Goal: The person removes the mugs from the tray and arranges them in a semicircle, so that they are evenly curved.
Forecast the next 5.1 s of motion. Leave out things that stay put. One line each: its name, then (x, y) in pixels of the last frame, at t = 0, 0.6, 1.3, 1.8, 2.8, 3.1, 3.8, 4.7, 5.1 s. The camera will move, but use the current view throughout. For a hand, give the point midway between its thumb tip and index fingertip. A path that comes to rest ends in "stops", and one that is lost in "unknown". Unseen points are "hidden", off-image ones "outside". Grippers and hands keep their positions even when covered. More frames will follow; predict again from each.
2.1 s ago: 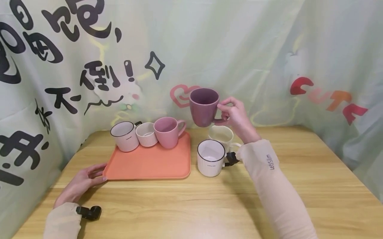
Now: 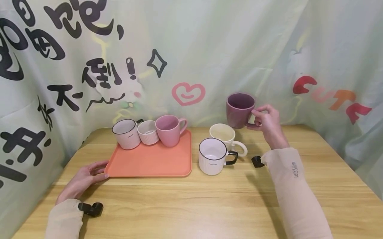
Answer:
dark purple mug: (240, 110) (243, 119) (243, 127) (243, 127) (243, 127) (240, 124) stops
right hand: (258, 111) (259, 121) (258, 132) (257, 133) (257, 134) (253, 131) (252, 130) (243, 101) (222, 100)

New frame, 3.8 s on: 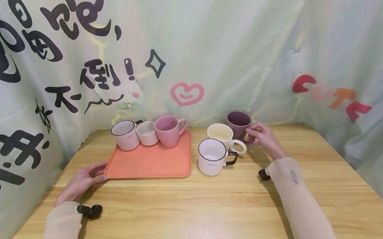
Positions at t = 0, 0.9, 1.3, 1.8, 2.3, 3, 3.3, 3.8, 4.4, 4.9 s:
pink mug: (168, 131) (168, 131) (168, 131) (168, 131) (168, 131) (168, 131) (167, 132) (169, 132) (171, 125) (173, 121)
right hand: (251, 130) (242, 101) (221, 100) (201, 102) (190, 108) (180, 116) (181, 122) (184, 132) (185, 118) (187, 113)

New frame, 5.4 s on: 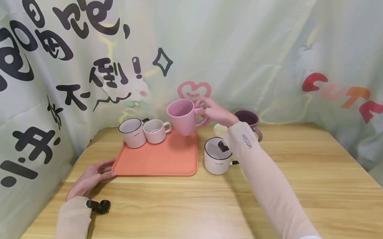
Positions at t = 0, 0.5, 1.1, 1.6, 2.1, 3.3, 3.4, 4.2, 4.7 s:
pink mug: (182, 117) (189, 113) (200, 109) (212, 103) (228, 99) (254, 101) (256, 102) (276, 104) (276, 115)
right hand: (199, 110) (206, 108) (217, 104) (229, 99) (246, 95) (273, 98) (276, 99) (297, 104) (296, 115)

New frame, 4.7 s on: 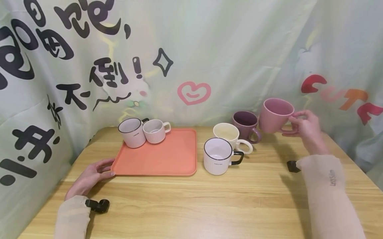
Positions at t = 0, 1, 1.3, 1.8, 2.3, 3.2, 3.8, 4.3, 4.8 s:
pink mug: (275, 116) (271, 130) stops
right hand: (295, 116) (288, 134) (286, 134) (286, 134) (286, 134) (283, 133) (290, 106) (268, 96) (241, 97)

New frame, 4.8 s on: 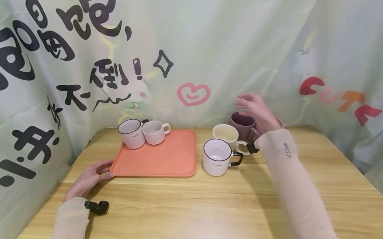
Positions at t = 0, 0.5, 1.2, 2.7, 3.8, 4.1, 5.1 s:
right hand: (240, 98) (219, 100) (195, 105) (175, 121) (172, 123) (169, 126) (164, 132)

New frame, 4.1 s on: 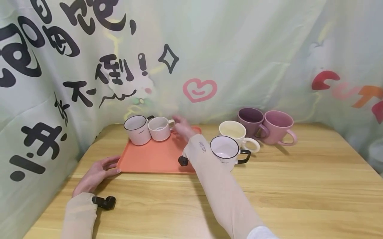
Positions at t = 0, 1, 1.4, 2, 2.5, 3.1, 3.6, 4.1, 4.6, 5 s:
small plain white cup: (159, 129) (159, 130) (160, 126) (162, 121) (167, 114) (180, 109) (194, 108) (209, 108) (224, 110) (237, 110)
right hand: (175, 123) (170, 129) (171, 124) (175, 120) (182, 112) (197, 107) (211, 107) (227, 108) (242, 110) (256, 111)

